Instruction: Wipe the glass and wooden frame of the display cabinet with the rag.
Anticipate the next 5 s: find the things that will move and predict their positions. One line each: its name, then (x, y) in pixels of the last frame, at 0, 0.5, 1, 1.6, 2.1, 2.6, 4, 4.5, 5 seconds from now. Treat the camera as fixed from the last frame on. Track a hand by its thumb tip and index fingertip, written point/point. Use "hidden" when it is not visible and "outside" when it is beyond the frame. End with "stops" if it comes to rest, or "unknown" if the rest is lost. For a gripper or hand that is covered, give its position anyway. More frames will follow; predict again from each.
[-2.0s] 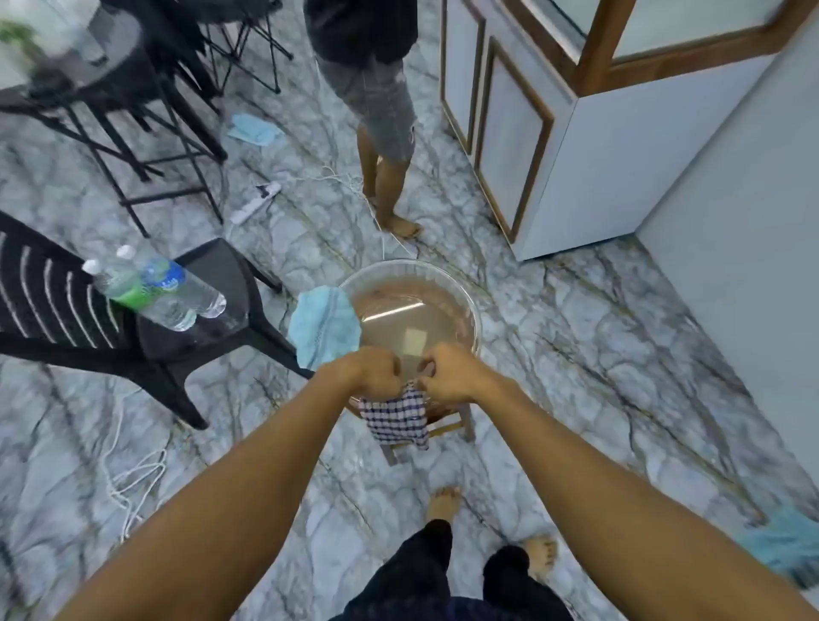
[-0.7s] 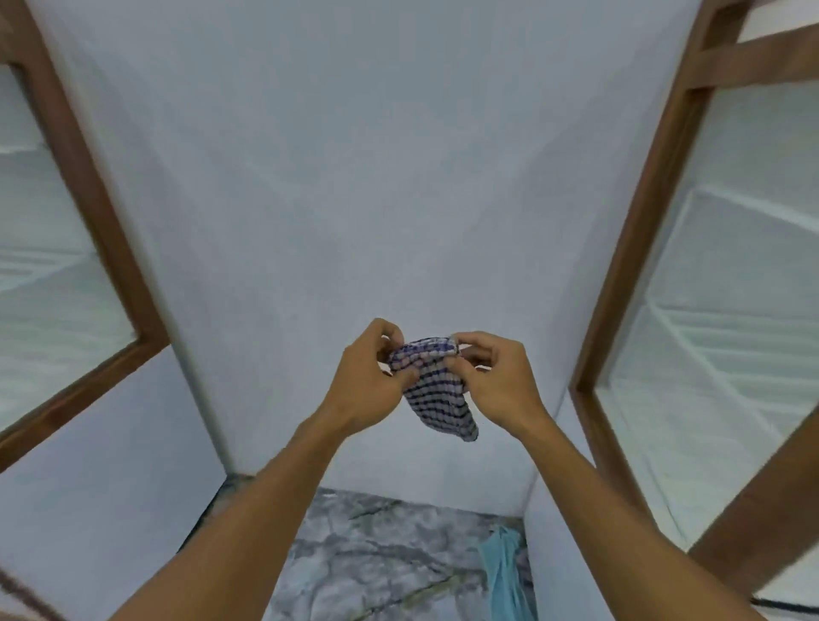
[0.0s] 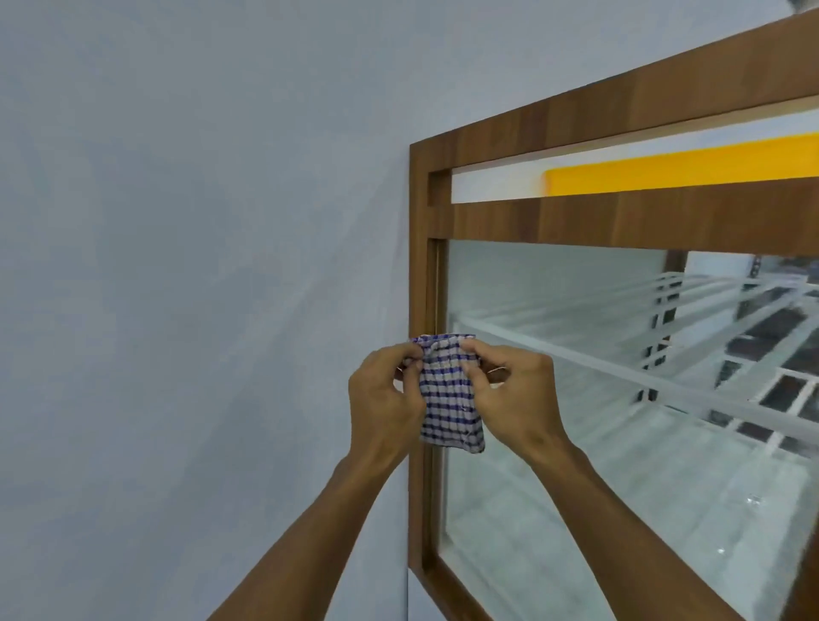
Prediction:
blue and white checkered rag: (448, 392) (443, 278) (471, 266) (494, 272) (591, 297) (738, 320) (664, 311) (479, 280) (497, 292)
left hand: (411, 363)/(420, 351) (452, 292)/(424, 256) (484, 279)/(466, 246) (513, 289)/(495, 248) (622, 320)/(603, 259) (803, 348)/(774, 272) (706, 348)/(710, 279) (497, 296)/(493, 256) (518, 308)/(513, 267)
right hand: (470, 365)/(465, 338) (458, 264)/(457, 254) (526, 287)/(546, 238) (557, 298)/(571, 246) (683, 328)/(714, 271) outside (733, 353)/(787, 290) (515, 301)/(524, 260) (564, 334)/(577, 291)

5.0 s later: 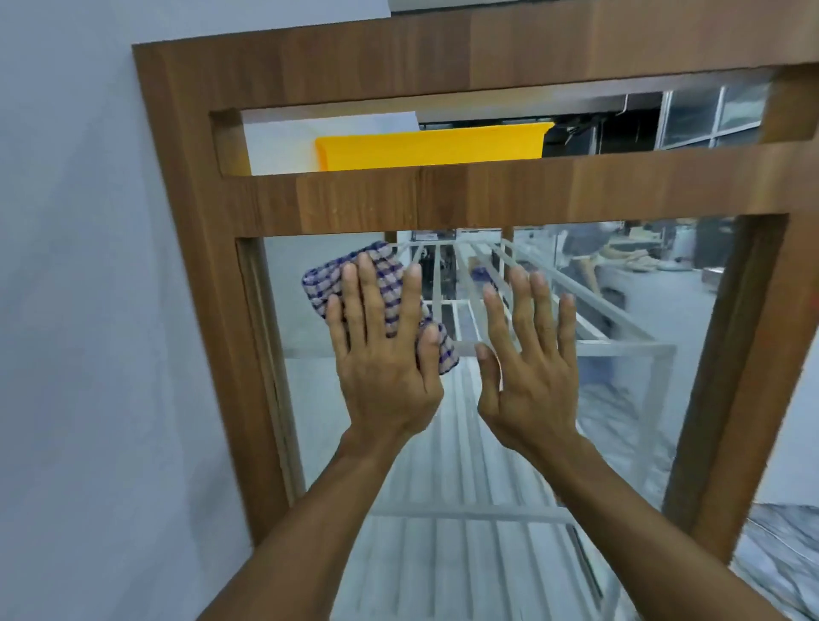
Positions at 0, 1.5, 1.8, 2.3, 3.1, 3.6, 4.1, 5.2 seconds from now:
blue and white checkered rag: (386, 301) (626, 334) (536, 340) (335, 333) (503, 335) (672, 338) (602, 360) (358, 446)
left hand: (424, 315)/(402, 262) (650, 369)/(655, 308) (564, 368)/(557, 307) (368, 346)/(333, 292) (540, 357)/(519, 299) (709, 368)/(708, 307) (629, 392)/(633, 334) (385, 459)/(361, 413)
right hand: (490, 330)/(498, 278) (698, 358)/(717, 299) (603, 349)/(606, 293) (439, 362)/(440, 304) (574, 366)/(587, 310) (734, 378)/(767, 317) (664, 386)/(686, 328) (439, 452)/(435, 408)

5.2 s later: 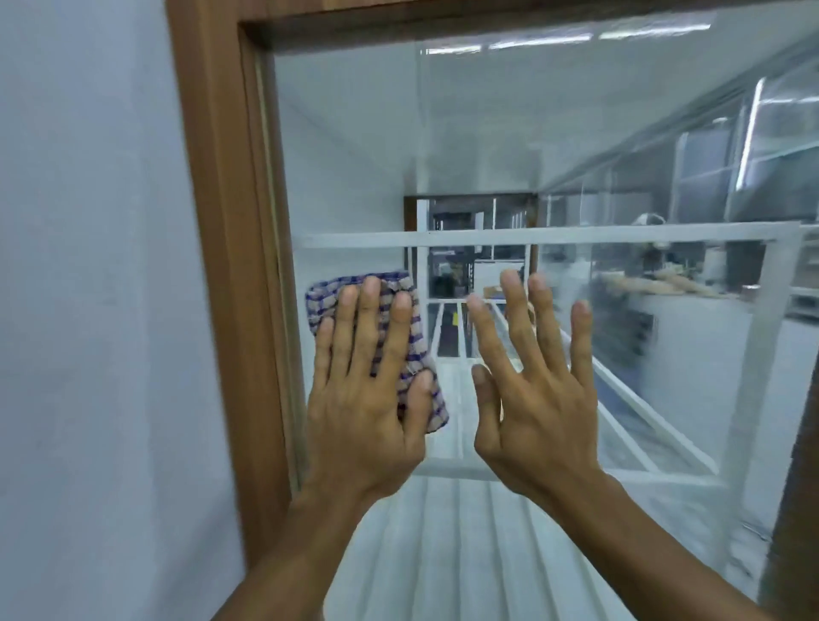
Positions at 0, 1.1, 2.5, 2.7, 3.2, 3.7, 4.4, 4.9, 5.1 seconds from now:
blue and white checkered rag: (380, 339) (587, 404) (408, 433) (349, 433) (473, 447) (656, 410) (746, 494) (508, 483) (424, 479)
left hand: (414, 362)/(386, 293) (624, 443)/(622, 355) (444, 464)/(429, 380) (385, 456)/(348, 383) (509, 474)/(507, 404) (707, 449)/(711, 365) (773, 540)/(811, 470) (540, 513)/(543, 443) (459, 506)/(447, 432)
right hand: (489, 351)/(486, 285) (752, 431)/(797, 336) (457, 468)/(465, 378) (403, 453)/(402, 385) (564, 484)/(578, 401) (759, 503)/(813, 414) (812, 533)/outside (574, 518)/(605, 446) (474, 516)/(481, 436)

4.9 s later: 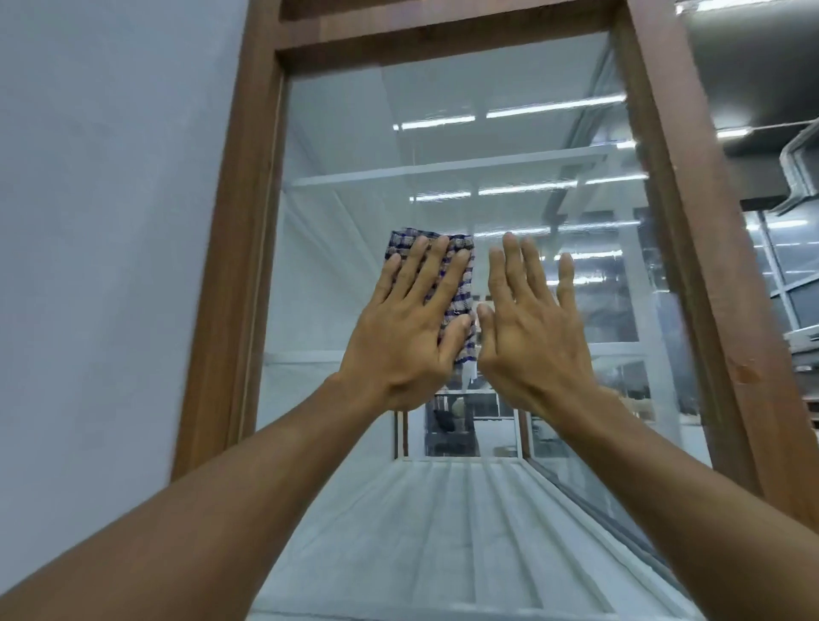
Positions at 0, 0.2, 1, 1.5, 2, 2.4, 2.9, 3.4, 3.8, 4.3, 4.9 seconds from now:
blue and white checkered rag: (431, 289) (362, 293) (476, 312) (571, 261) (577, 325) (447, 332) (299, 341) (448, 364) (538, 343) (634, 390) (405, 390)
left hand: (460, 314)/(455, 251) (390, 314)/(381, 252) (498, 346)/(500, 276) (615, 286)/(597, 217) (615, 358)/(609, 286) (474, 363)/(470, 294) (329, 358)/(295, 298) (477, 398)/(471, 325) (578, 380)/(567, 303) (677, 437)/(669, 352) (435, 413)/(425, 339)
right hand: (484, 301)/(500, 242) (401, 313)/(408, 253) (541, 314)/(546, 251) (674, 313)/(681, 244) (648, 340)/(664, 274) (475, 350)/(498, 281) (356, 361)/(364, 304) (521, 358)/(521, 296) (646, 370)/(652, 298) (711, 392)/(725, 321) (449, 391)/(464, 331)

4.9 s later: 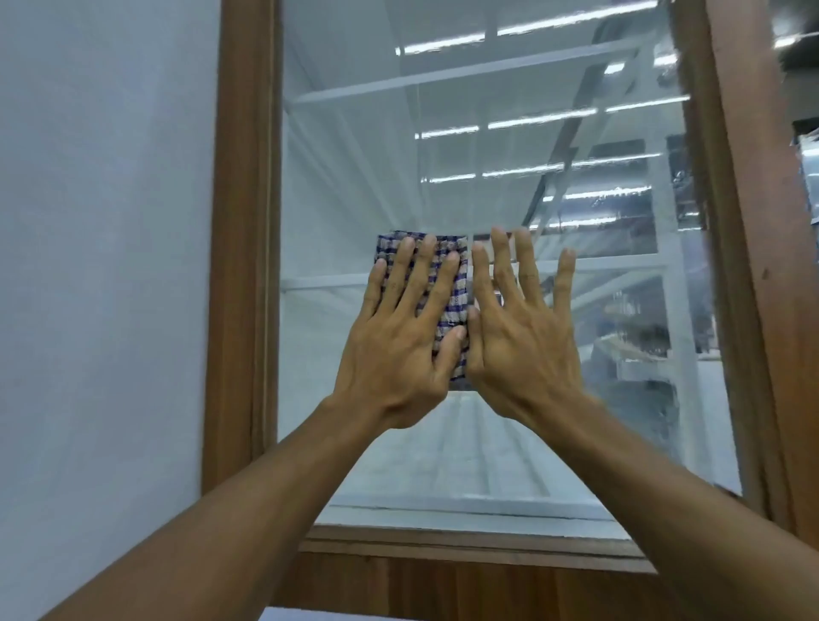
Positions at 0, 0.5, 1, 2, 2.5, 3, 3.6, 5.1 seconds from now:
blue and white checkered rag: (422, 302) (347, 346) (456, 298) (676, 353) (470, 348) (320, 370) (532, 314) (669, 514)
left hand: (453, 323)/(441, 252) (384, 366)/(358, 298) (493, 322)/(473, 252) (723, 399)/(720, 316) (502, 375)/(492, 303) (356, 384)/(323, 322) (574, 343)/(553, 270) (651, 564)/(708, 532)
right hand: (466, 299)/(481, 244) (426, 330)/(426, 270) (576, 331)/(584, 267) (750, 381)/(764, 312) (523, 362)/(534, 297) (389, 378)/(389, 318) (648, 363)/(668, 295) (759, 570)/outside

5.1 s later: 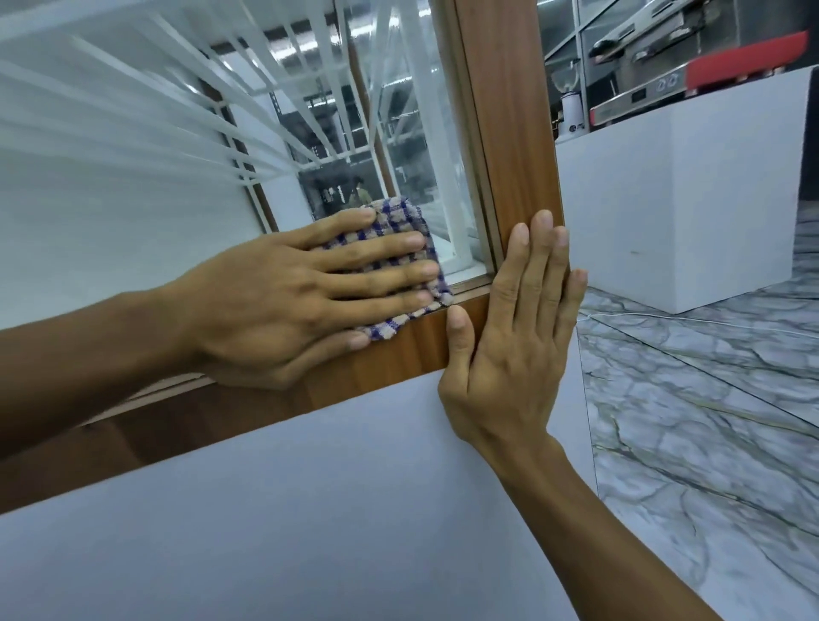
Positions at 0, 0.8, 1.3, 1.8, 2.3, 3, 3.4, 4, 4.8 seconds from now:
blue and white checkered rag: (390, 269) (142, 327) (44, 333) outside outside outside outside outside hidden
left hand: (373, 322)/(430, 274) (146, 384)/(186, 320) (92, 360)/(49, 279) (29, 327)/outside (21, 356)/outside outside unknown
right hand: (468, 292)/(532, 231) (283, 327)/(303, 247) (190, 349)/(186, 265) (110, 377)/(84, 297) (103, 376)/(77, 291) outside outside outside outside

